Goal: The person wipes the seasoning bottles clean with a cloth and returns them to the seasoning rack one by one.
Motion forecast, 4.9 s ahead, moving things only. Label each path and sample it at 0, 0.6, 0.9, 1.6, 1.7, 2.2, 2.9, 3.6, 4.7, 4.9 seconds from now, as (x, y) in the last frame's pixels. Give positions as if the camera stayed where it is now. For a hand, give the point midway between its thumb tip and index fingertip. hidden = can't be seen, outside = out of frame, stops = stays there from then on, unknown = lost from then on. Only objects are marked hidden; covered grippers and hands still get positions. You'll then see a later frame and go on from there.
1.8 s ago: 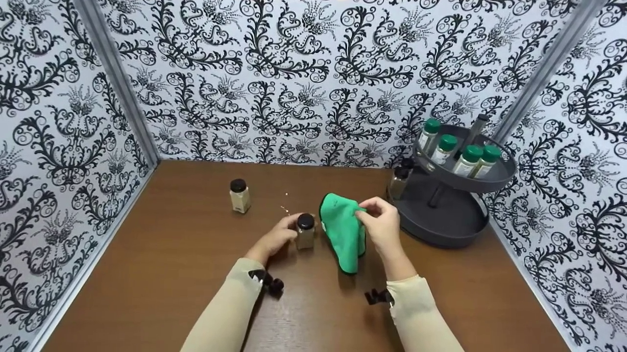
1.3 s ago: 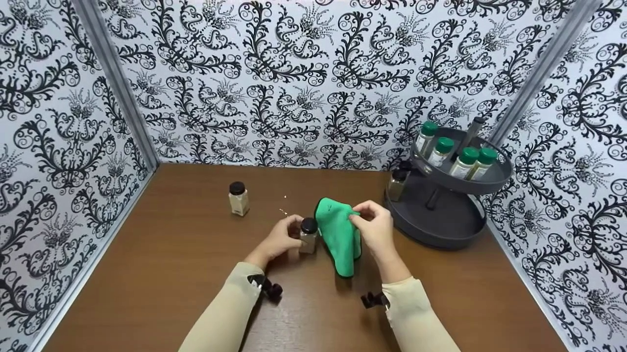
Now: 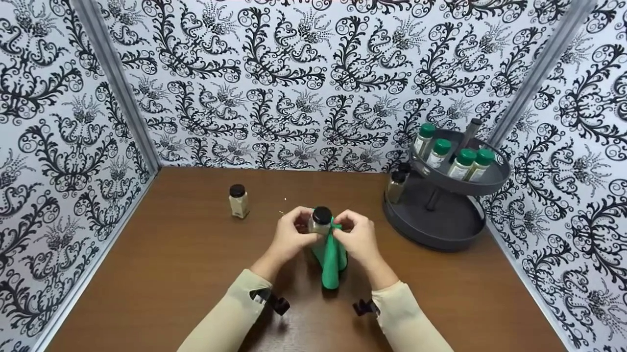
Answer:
green cloth: (331, 254) (328, 256) (337, 230) (342, 226) (338, 225) (338, 227) (341, 230) (337, 231) (332, 255) (337, 227)
right hand: (336, 229) (336, 228) (343, 218) (349, 217) (346, 220) (344, 219) (344, 219) (342, 220) (339, 227) (345, 217)

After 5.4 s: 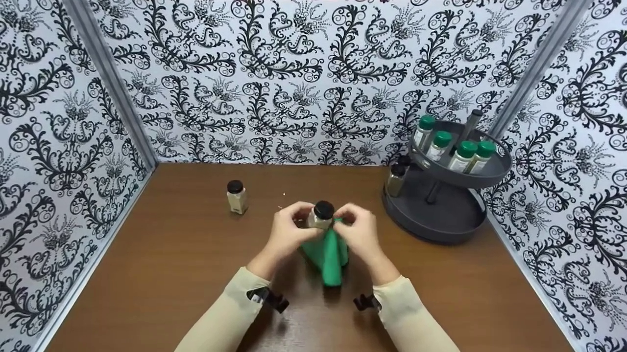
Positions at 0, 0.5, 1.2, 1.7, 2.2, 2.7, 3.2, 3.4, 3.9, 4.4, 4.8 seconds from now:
black-capped seasoning bottle: (321, 219) (320, 218) (313, 221) (308, 227) (306, 229) (307, 230) (307, 230) (308, 231) (310, 231) (316, 215) (323, 222)
green cloth: (328, 251) (323, 256) (341, 239) (342, 232) (342, 231) (339, 233) (341, 233) (341, 234) (339, 233) (330, 251) (337, 234)
left hand: (322, 223) (321, 222) (314, 225) (307, 230) (304, 232) (305, 230) (307, 229) (307, 231) (309, 232) (317, 221) (321, 226)
right hand: (338, 222) (335, 228) (351, 218) (358, 213) (359, 212) (354, 214) (358, 214) (357, 214) (353, 214) (334, 225) (343, 215)

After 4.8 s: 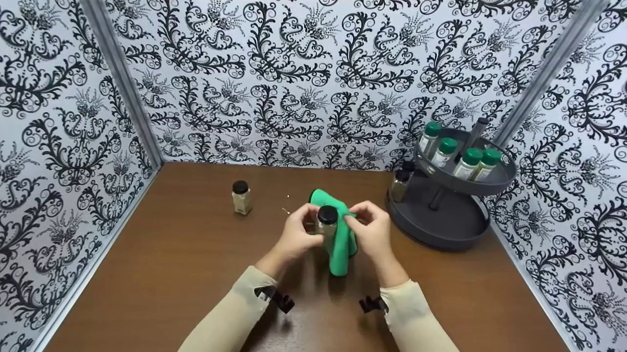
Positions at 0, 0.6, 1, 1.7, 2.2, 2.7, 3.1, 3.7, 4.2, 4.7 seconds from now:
green cloth: (341, 237) (339, 242) (333, 257) (342, 251) (340, 252) (344, 247) (335, 256) (334, 254) (340, 236) (340, 238)

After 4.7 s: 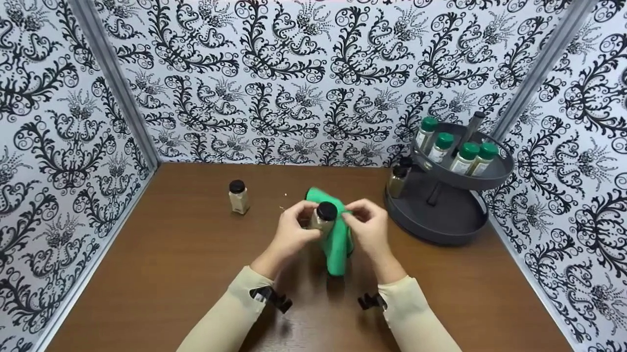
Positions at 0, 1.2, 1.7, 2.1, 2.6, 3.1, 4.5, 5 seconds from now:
black-capped seasoning bottle: (324, 220) (309, 208) (311, 209) (309, 208) (309, 209) (309, 208) (312, 210) (313, 210)
green cloth: (337, 236) (327, 237) (324, 239) (318, 241) (325, 240) (328, 238) (325, 241) (327, 236)
left hand: (322, 223) (309, 211) (310, 213) stops

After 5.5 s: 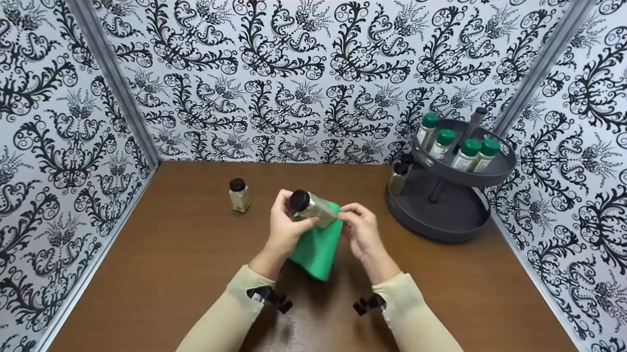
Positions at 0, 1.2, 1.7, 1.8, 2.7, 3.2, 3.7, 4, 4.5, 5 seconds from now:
black-capped seasoning bottle: (312, 208) (311, 208) (312, 208) (311, 207) (311, 207) (312, 208) (306, 205) (304, 203) (323, 216) (338, 225)
green cloth: (317, 245) (321, 254) (322, 253) (318, 246) (317, 254) (319, 254) (307, 258) (311, 255) (333, 257) (350, 252)
left hand: (312, 213) (310, 212) (310, 213) (310, 213) (310, 212) (310, 213) (306, 209) (304, 209) (322, 220) (340, 229)
right hand: (342, 217) (336, 219) (337, 220) (341, 218) (334, 220) (336, 222) (326, 229) (340, 225) (360, 235) (410, 214)

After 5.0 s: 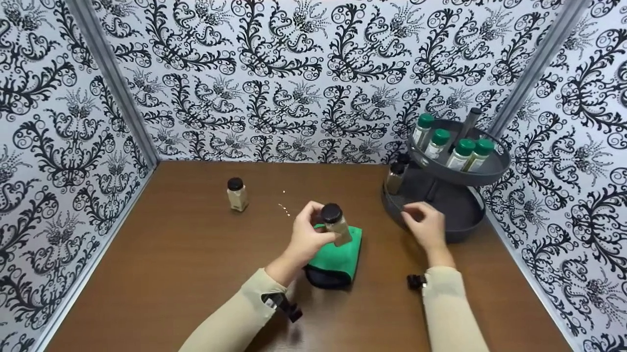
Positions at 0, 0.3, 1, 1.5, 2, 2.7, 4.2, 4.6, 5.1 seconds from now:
black-capped seasoning bottle: (335, 224) (351, 223) (379, 198) (397, 190) (401, 188) (406, 194) stops
left hand: (336, 227) (353, 226) (380, 203) (398, 194) (401, 191) (408, 195) (398, 206) (367, 214) (289, 197)
right hand: (406, 213) (421, 219) (421, 228) (428, 231) stops

